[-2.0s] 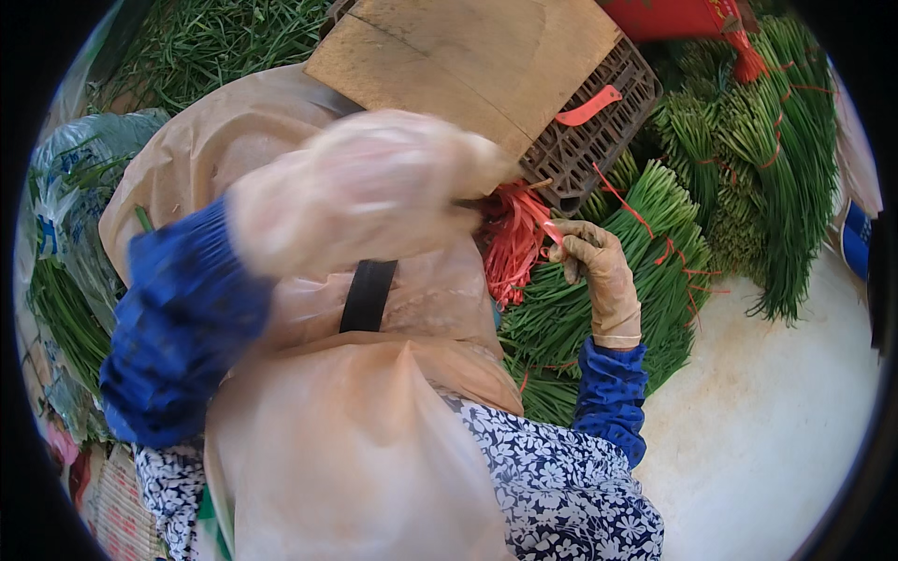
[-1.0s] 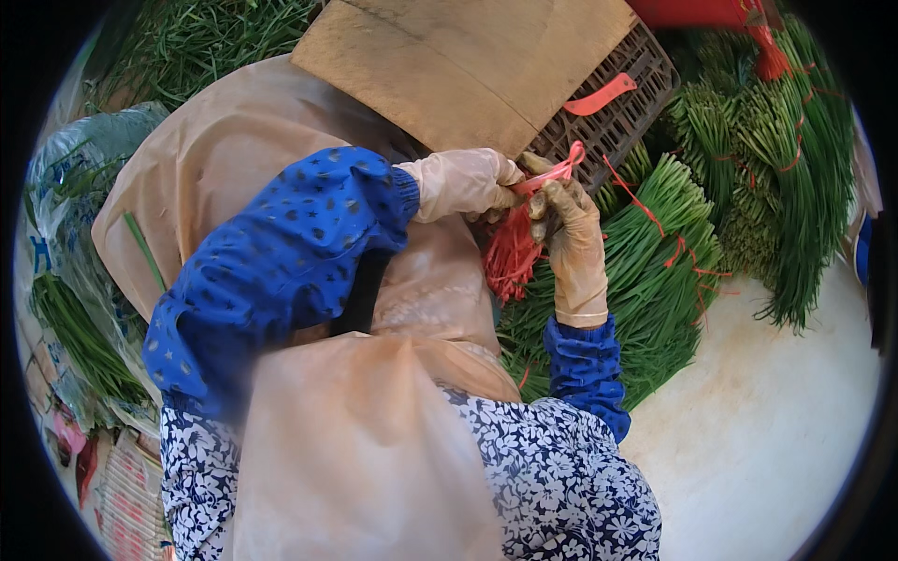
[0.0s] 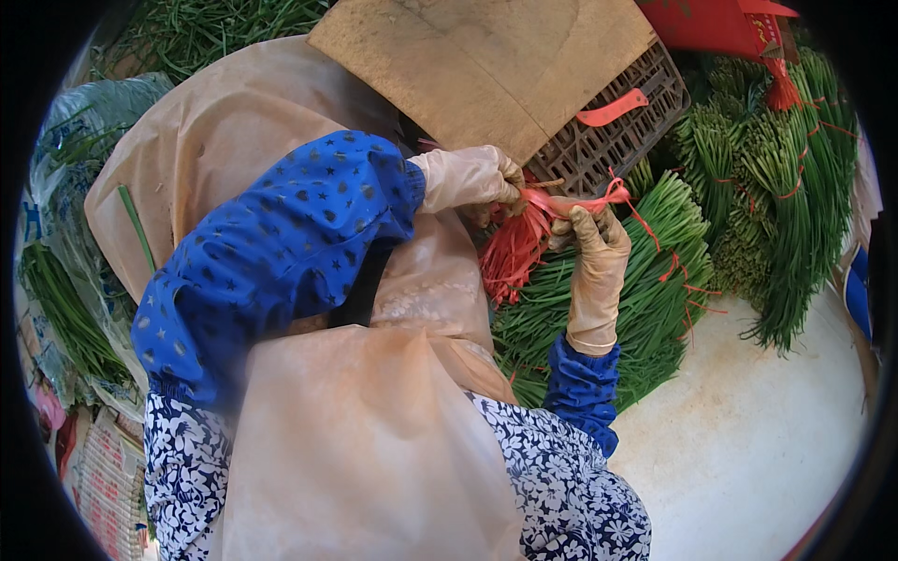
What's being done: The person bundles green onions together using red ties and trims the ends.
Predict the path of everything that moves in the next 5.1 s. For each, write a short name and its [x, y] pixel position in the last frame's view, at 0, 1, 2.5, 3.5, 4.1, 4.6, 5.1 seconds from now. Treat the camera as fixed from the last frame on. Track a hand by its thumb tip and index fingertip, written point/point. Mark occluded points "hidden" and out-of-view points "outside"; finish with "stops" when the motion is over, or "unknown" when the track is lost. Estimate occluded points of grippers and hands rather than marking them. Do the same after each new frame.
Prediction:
single red plastic tie: [596, 202] [675, 441] hidden hidden hidden [457, 44] [457, 44]
bunch of green onions: hidden hidden [64, 280] [46, 287] [75, 327] hidden hidden
left hand: [518, 203]/[516, 210] [446, 192]/[442, 188] [56, 285]/[51, 289] [88, 317]/[34, 308] [84, 280]/[38, 258] unknown
right hand: [578, 210]/[564, 202] [748, 383]/[726, 392] [40, 266]/[32, 264] unknown

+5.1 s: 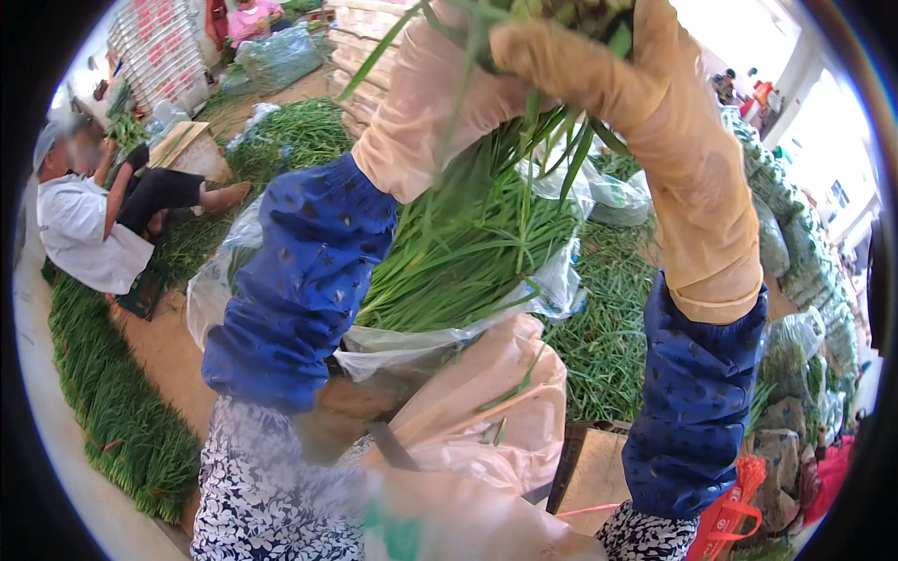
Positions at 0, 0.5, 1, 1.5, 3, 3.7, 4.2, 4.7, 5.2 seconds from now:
bunch of green onions: [526, 70] [595, 314] [610, 375] [616, 397] [612, 362] [622, 376] [666, 363] [606, 396] [610, 357]
left hand: outside [590, 235]/[613, 230] [613, 347]/[642, 364] [629, 380]/[638, 387] [618, 398]/[621, 404] [643, 403]/[652, 418] [685, 363]/[690, 372] [630, 383]/[630, 381] [629, 349]/[629, 349]
right hand: [535, 78]/outside [616, 329]/[631, 271] [641, 416]/[621, 390] [559, 468]/[618, 432] [635, 394]/[638, 392] [609, 445]/[641, 399] [629, 427]/[686, 392] [631, 448]/[652, 433] [621, 403]/[580, 382]

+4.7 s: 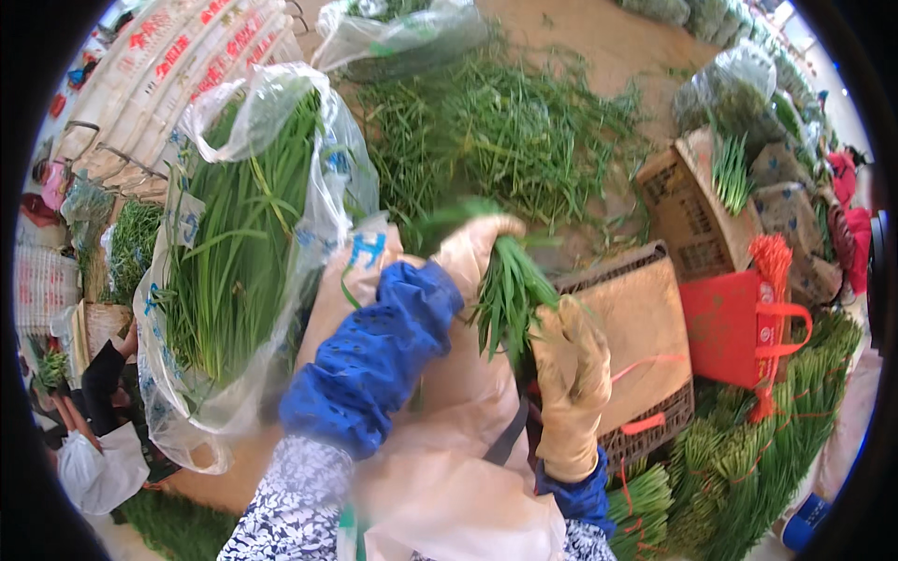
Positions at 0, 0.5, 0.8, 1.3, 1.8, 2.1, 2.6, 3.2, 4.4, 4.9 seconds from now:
bunch of green onions: [498, 266] [439, 243] [385, 302] [385, 362] [384, 374] [391, 373] [372, 370] [369, 355] [352, 362] [355, 356]
left hand: [514, 237]/[514, 233] [454, 218]/[459, 213] [365, 419]/[376, 383] [324, 490]/[332, 467] [326, 486]/[334, 464] [323, 487]/[332, 459] [312, 488]/[319, 460] [323, 485]/[318, 440] [331, 494]/[335, 436] [331, 489]/[339, 439]
right hand: [545, 351]/[568, 311] [513, 275]/[449, 276] [540, 226]/[478, 209] [505, 165]/[488, 166] [415, 286]/[426, 258] [494, 158]/[508, 160] [426, 232]/[438, 218] [448, 306]/[452, 252] [410, 290]/[418, 272] [455, 188]/[464, 184]

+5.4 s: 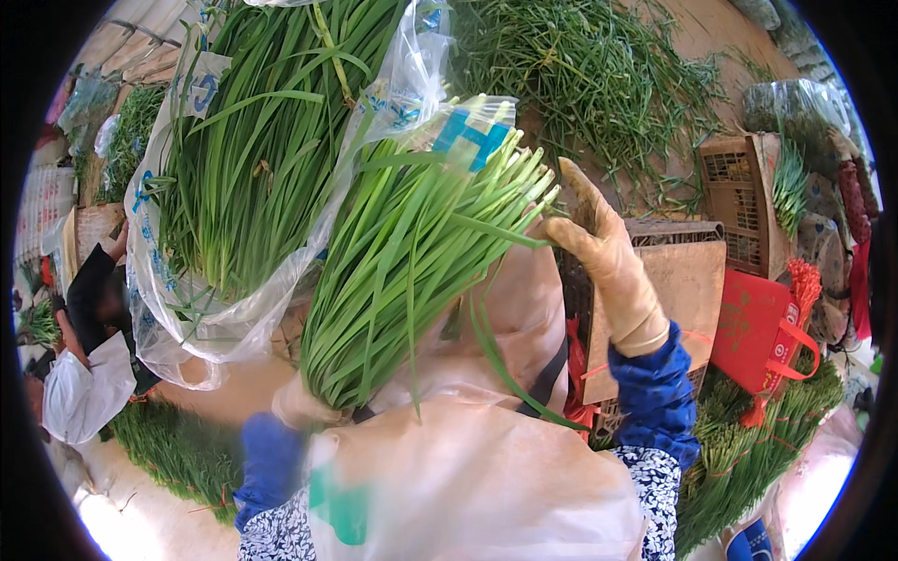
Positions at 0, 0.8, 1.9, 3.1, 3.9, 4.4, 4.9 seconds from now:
bunch of green onions: [410, 264] [408, 261] [414, 263] [398, 264] [424, 285] [445, 281] [445, 290]
left hand: [342, 423]/[362, 378] [330, 420]/[353, 378] [342, 423]/[363, 355] [339, 422]/[361, 373] [361, 432]/[357, 402] [355, 383]/[364, 331] [341, 374]/[372, 329]
right hand: [560, 208]/[570, 157] [628, 145]/[610, 143] [648, 136]/[659, 108] [497, 207]/[520, 135] [559, 242]/[547, 219] [661, 212]/[635, 195] [556, 196]/[542, 160]

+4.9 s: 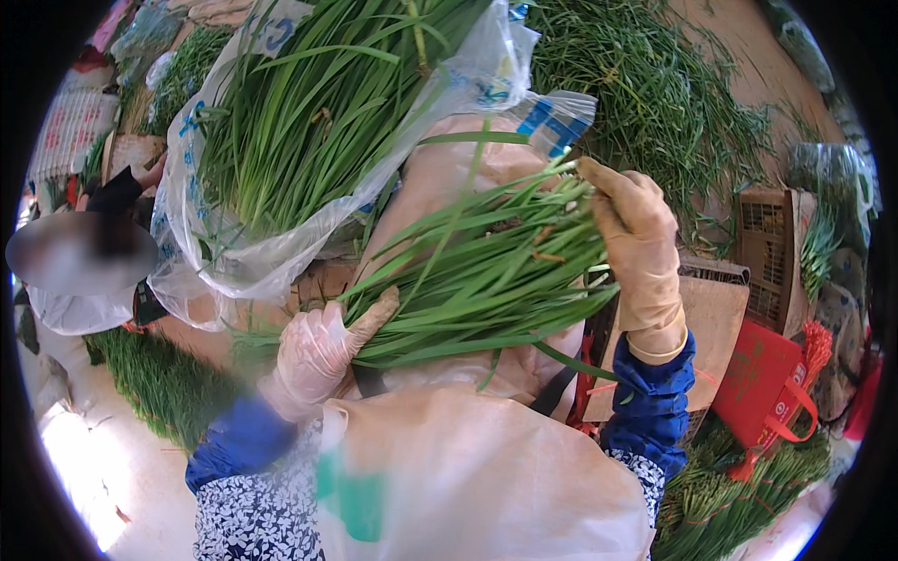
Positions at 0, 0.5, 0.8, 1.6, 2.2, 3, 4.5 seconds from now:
bunch of green onions: [470, 273] [436, 299] [460, 290] [447, 301] [443, 307] [434, 313] [478, 267]
left hand: [351, 338]/[392, 297] [351, 341]/[391, 306] [359, 346]/[394, 307] [356, 340]/[399, 309] [354, 333]/[397, 305] [355, 323]/[405, 299] [355, 313]/[391, 288]
right hand: [594, 199]/[586, 161] [479, 220]/[436, 197] [583, 140]/[555, 114] [532, 241]/[520, 176] [524, 227]/[514, 168] [487, 233]/[490, 151] [622, 218]/[650, 174]

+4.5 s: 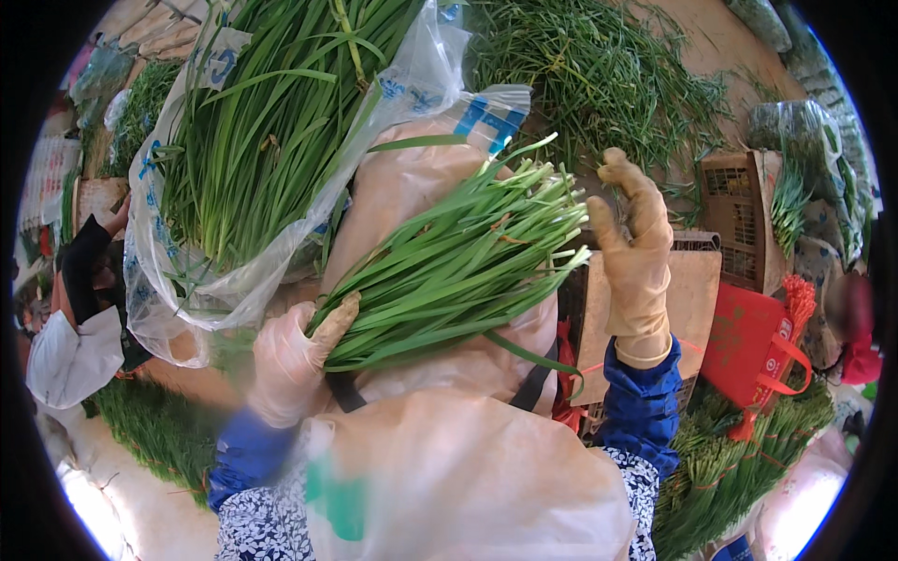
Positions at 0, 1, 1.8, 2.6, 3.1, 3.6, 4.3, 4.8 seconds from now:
bunch of green onions: [442, 269] [444, 279] [455, 269] [434, 284] [433, 278] [437, 271] [430, 280] [427, 286]
left hand: [328, 330]/[359, 301] [334, 337]/[352, 312] [326, 328]/[334, 300] [328, 337]/[324, 298] [328, 334]/[335, 303] [327, 331]/[331, 300] [336, 335]/[350, 303] [338, 336]/[355, 303]
right hand: [579, 203]/[603, 157] [557, 145]/[560, 144] [755, 348]/[763, 332] [610, 254]/[600, 229] [600, 253]/[607, 227] [647, 219]/[659, 212] [610, 213]/[611, 223] [636, 169]/[638, 142]

